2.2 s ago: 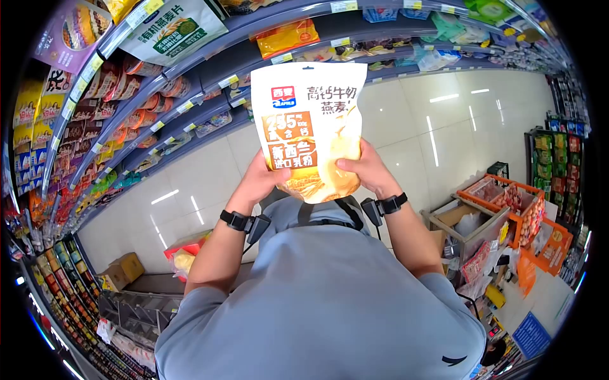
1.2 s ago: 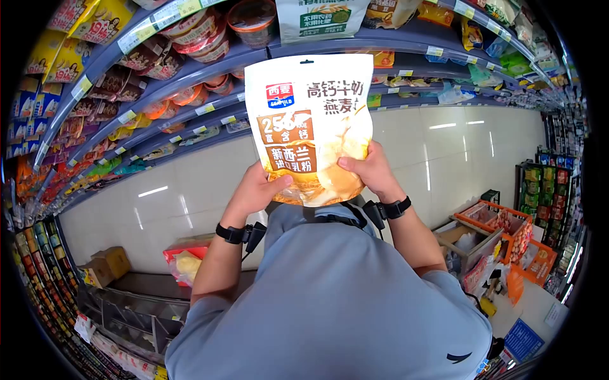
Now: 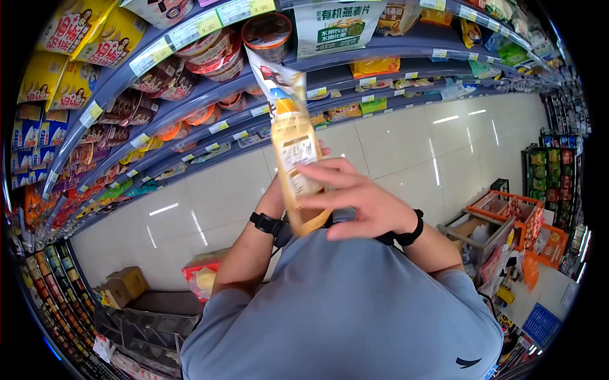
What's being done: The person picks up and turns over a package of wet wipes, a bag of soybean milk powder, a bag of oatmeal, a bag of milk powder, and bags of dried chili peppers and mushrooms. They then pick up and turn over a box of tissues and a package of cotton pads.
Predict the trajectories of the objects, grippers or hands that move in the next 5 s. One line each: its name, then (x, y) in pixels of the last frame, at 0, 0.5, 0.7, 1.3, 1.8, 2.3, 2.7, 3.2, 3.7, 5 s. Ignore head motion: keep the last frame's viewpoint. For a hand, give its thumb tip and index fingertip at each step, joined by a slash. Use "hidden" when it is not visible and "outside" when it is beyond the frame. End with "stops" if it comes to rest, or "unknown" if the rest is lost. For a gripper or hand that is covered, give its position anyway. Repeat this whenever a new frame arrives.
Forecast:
white and orange oatmeal bag: (291, 141) (291, 148) (293, 149) (327, 129) (330, 94) (324, 85) (320, 80) (316, 73) stops
left hand: (294, 146)/(317, 139) (297, 149)/(347, 151) (298, 149)/(344, 149) (309, 146)/(302, 139) (308, 94)/(305, 92) (287, 92)/(276, 97) (301, 91)/(291, 88) (274, 195)/(273, 191) (275, 203)/(275, 200) (281, 202)/(283, 199)
right hand: (329, 228)/(307, 200) (315, 241)/(294, 224) (316, 239)/(296, 222) (354, 144)/(352, 126) (361, 108)/(360, 97) (336, 83)/(335, 80) (343, 77)/(344, 79) (375, 151)/(373, 151) (350, 158)/(347, 158) (354, 177)/(350, 173)

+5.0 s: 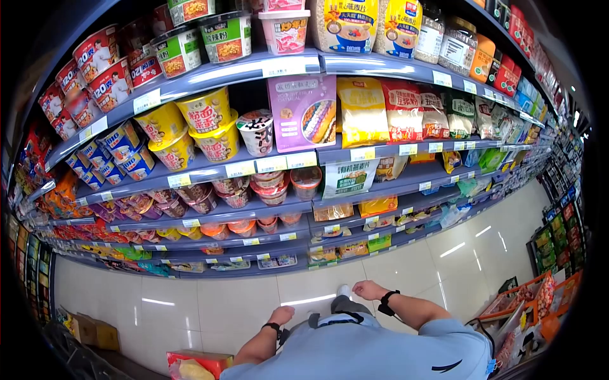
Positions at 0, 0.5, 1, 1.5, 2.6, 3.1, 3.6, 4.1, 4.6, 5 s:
left hand: (292, 309)/(294, 309) (290, 322)/(291, 322) (449, 303)/(454, 294) (499, 283)/(499, 282) (420, 339)/(430, 331) (345, 361)/(370, 341) (288, 297)/(315, 279) (257, 235)/(279, 223) (211, 248)/(245, 238) (159, 319)/(190, 311)
right hand: (357, 289)/(354, 287) (379, 287)/(377, 285) (401, 256)/(398, 253) (425, 248)/(421, 247) (328, 257)/(326, 256) (271, 276)/(269, 275) (246, 277)/(244, 279) (240, 273)/(239, 275) (225, 269)/(224, 270) (195, 279)/(196, 279)

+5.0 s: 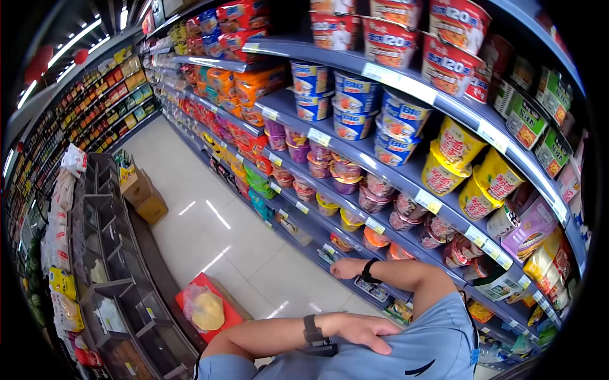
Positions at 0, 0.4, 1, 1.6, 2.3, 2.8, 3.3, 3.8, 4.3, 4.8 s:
left hand: (391, 352)/(403, 346) (312, 343)/(351, 339) (271, 223)/(297, 227) (242, 149)/(274, 165) (159, 156)/(186, 166) (165, 143)/(179, 150) (146, 125)/(159, 120) (161, 124)/(159, 126) (155, 197)/(156, 202) (144, 182)/(147, 184)
right hand: (337, 274)/(335, 273) (301, 268)/(299, 267) (266, 236)/(266, 237) (265, 216)/(265, 218) (223, 192)/(224, 194) (206, 183)/(207, 185) (212, 180)/(213, 182) (210, 167)/(212, 169) (200, 166)/(201, 167) (164, 156)/(166, 157)

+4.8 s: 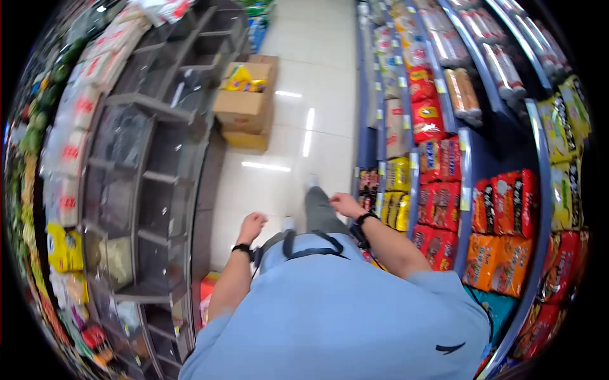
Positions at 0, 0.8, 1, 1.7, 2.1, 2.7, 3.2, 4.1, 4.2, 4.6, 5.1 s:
left hand: (262, 214)/(264, 217) (254, 185)/(254, 188) (248, 203)/(246, 204) (294, 299)/(294, 297) (315, 337)/(314, 334) (329, 330)/(331, 326) (325, 372)/(326, 370) outside outside outside outside
right hand: (332, 201)/(331, 200) (322, 153)/(325, 155) (306, 140)/(307, 142) (240, 205)/(241, 207) (250, 297)/(249, 295) (238, 335)/(238, 330) outside/(259, 378) outside outside outside outside

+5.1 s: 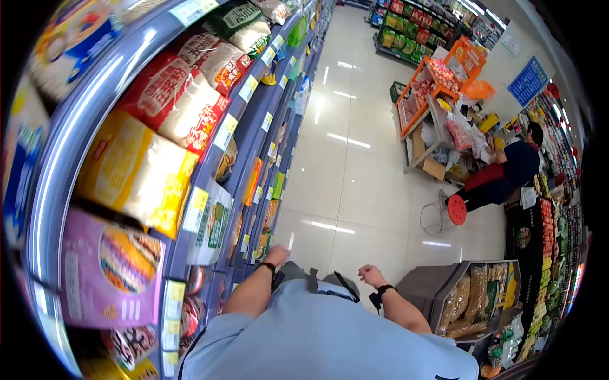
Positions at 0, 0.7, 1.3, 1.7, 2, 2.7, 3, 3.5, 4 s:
blue Nestle milk powder bag: hidden (280, 46) (280, 46) (280, 46) (280, 49) (316, 46) (335, 41) (341, 31) (342, 28)
left hand: (288, 252)/(283, 251) (322, 160)/(322, 162) (319, 81)/(319, 81) (283, 46)/(275, 47) (273, 47)/(263, 52) (317, 46)/(312, 48) (334, 42)/(328, 46) (347, 30)/(336, 30) (346, 27)/(336, 27)
right hand: (360, 270)/(359, 270) (371, 220)/(370, 221) (379, 155)/(377, 156) (379, 139)/(378, 141) (367, 117)/(366, 119) (344, 51)/(340, 54) (346, 35)/(339, 41) (351, 27)/(345, 32) (354, 26)/(345, 30)

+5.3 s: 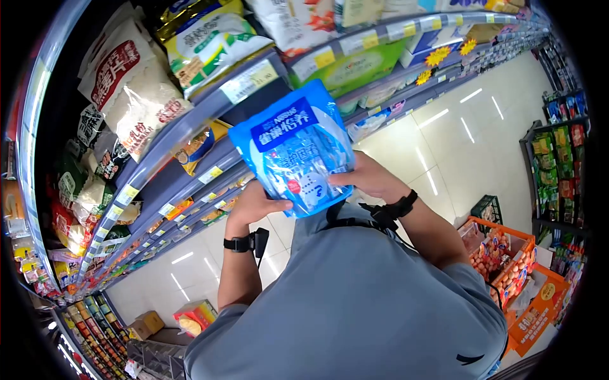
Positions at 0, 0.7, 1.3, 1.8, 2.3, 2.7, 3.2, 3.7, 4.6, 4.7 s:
blue Nestle milk powder bag: (297, 152) (259, 125) (265, 115) (260, 107) (260, 107) hidden hidden hidden hidden hidden
left hand: (293, 201)/(290, 178) (235, 128)/(232, 123) (240, 124)/(235, 121) (329, 157)/(319, 159) (438, 141)/(432, 136) (481, 134)/(478, 129) (509, 125)/(507, 123) (480, 100)/(478, 99) (543, 138)/(541, 137) (550, 150)/(548, 149)
right hand: (331, 176)/(321, 154) (272, 106)/(277, 88) (292, 106)/(295, 93) (408, 139)/(408, 137) (451, 180)/(451, 180) (460, 206)/(456, 208) (500, 166)/(497, 168) (510, 191)/(507, 192) (537, 196)/(535, 196) (540, 195)/(539, 195)

